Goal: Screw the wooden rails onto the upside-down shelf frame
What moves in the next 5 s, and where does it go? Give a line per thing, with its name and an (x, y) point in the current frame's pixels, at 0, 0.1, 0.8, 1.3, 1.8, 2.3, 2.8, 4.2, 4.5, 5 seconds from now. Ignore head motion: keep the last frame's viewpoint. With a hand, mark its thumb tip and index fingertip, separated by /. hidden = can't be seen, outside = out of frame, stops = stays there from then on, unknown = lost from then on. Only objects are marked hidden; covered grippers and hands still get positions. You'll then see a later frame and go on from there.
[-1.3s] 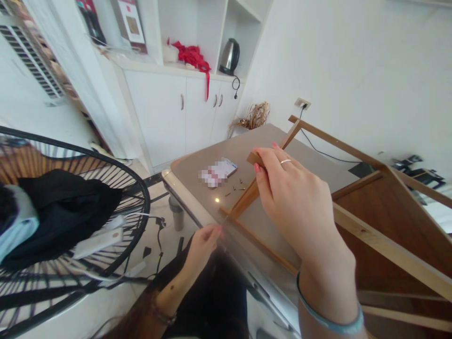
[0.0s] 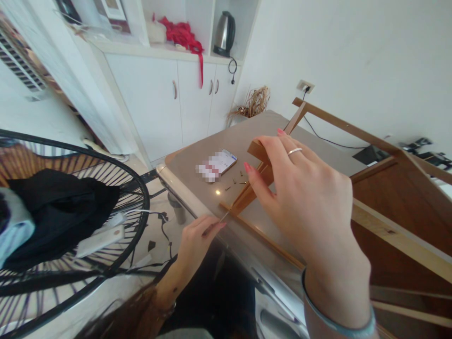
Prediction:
left hand: (223, 225)/(221, 224) (222, 224)/(221, 220) (222, 225)/(221, 223) (226, 229)/(230, 224) (224, 223)/(219, 219) (223, 230)/(219, 229) (222, 224)/(220, 231) (221, 228)/(231, 219) (226, 229)/(232, 227) (220, 230)/(218, 230)

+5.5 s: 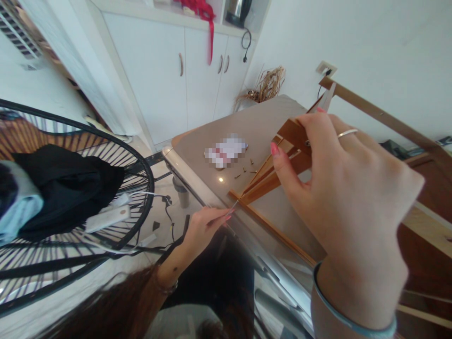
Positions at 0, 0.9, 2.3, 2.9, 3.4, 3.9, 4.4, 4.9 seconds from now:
left hand: (227, 217)/(232, 213) (230, 216)/(229, 211) (234, 221)/(240, 215) (234, 216)/(227, 215) (232, 219)/(232, 225) (231, 213)/(232, 223) (231, 214)/(227, 223) (232, 214)/(230, 207)
right hand: (290, 151)/(298, 129) (289, 151)/(300, 131) (290, 150)/(300, 130) (290, 151)/(298, 128) (283, 153)/(298, 130) stops

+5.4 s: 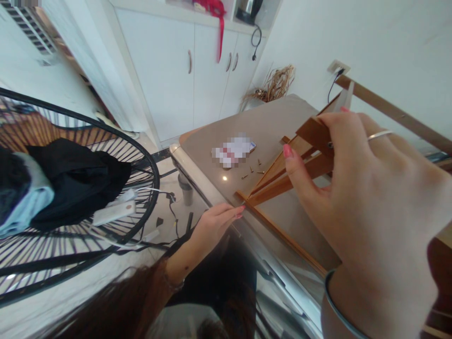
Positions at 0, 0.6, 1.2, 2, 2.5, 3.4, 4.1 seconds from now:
left hand: (238, 218)/(245, 209) (237, 220)/(247, 211) (234, 209)/(245, 207) (236, 217)/(231, 216) (238, 212)/(233, 214) (236, 219)/(240, 215) (238, 219)/(243, 218)

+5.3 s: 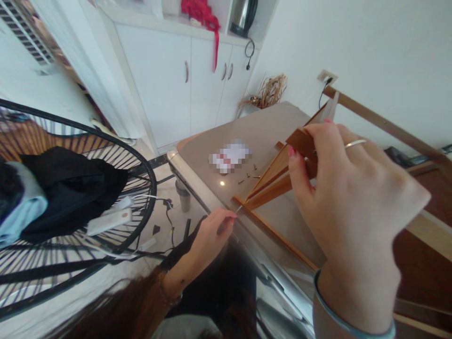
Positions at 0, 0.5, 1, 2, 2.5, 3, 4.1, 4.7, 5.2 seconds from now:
left hand: (230, 220)/(235, 219) (231, 216)/(236, 214) (228, 217)/(230, 214) (248, 226)/(246, 206) (237, 212)/(246, 202) (238, 208)/(246, 202) (244, 208)/(245, 206) (240, 206)/(239, 209) (239, 173)/(237, 175)
right hand: (304, 156)/(303, 139) (307, 148)/(308, 135) (308, 161)/(310, 124) (264, 233)/(256, 219) (250, 219)/(249, 205) (250, 218)/(248, 206) (250, 216)/(246, 209) (245, 221)/(239, 211) (244, 223)/(238, 208)

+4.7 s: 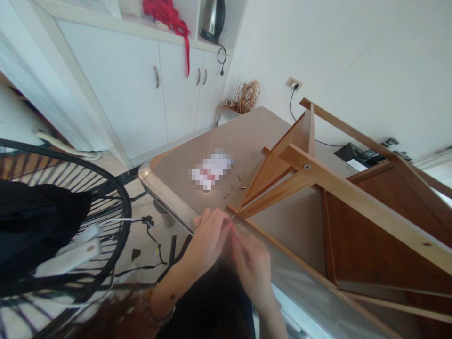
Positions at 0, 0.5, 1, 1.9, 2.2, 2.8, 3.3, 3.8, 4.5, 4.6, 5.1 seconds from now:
left hand: (228, 223)/(227, 227) (224, 190)/(222, 191) (247, 182)/(242, 185) (241, 188)/(231, 184) (237, 182)/(233, 183) (229, 221)/(224, 224) (234, 218)/(231, 218) (235, 218)/(231, 218) (238, 220)/(232, 217) (237, 219)/(233, 217) (239, 217)/(232, 208)
right hand: (235, 241)/(227, 230) (234, 244)/(226, 227) (232, 244)/(223, 230) (231, 244)/(221, 234) (231, 245)/(221, 236) (265, 238)/(256, 224) (267, 226)/(261, 215) (265, 227)/(258, 217) (263, 227)/(255, 219) stops

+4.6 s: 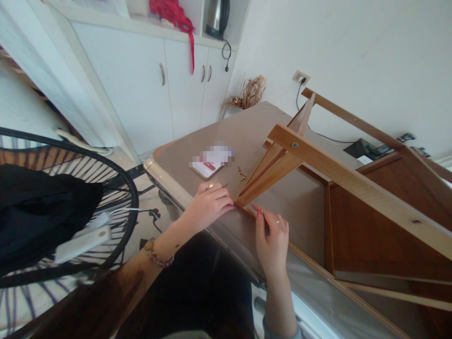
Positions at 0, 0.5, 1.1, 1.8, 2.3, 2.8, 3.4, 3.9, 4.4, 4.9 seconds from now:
small metal hex key: (255, 207) (253, 208) (254, 207) (256, 211) (272, 197) hidden hidden hidden hidden hidden
left hand: (234, 207)/(231, 206) (237, 205)/(231, 198) (235, 206)/(234, 198) (237, 206)/(233, 203) (237, 207)/(232, 202) (238, 207)/(241, 193) (237, 207)/(244, 196) (229, 214)/(232, 197) (226, 221)/(229, 234) (234, 218)/(239, 230)
right hand: (259, 215)/(253, 207) (257, 216)/(251, 208) (258, 216)/(253, 207) (259, 219)/(253, 210) (284, 195)/(274, 201) (257, 195)/(254, 202) (252, 201)/(249, 210) (253, 223)/(253, 219) (223, 252)/(224, 239) (231, 242)/(228, 243)

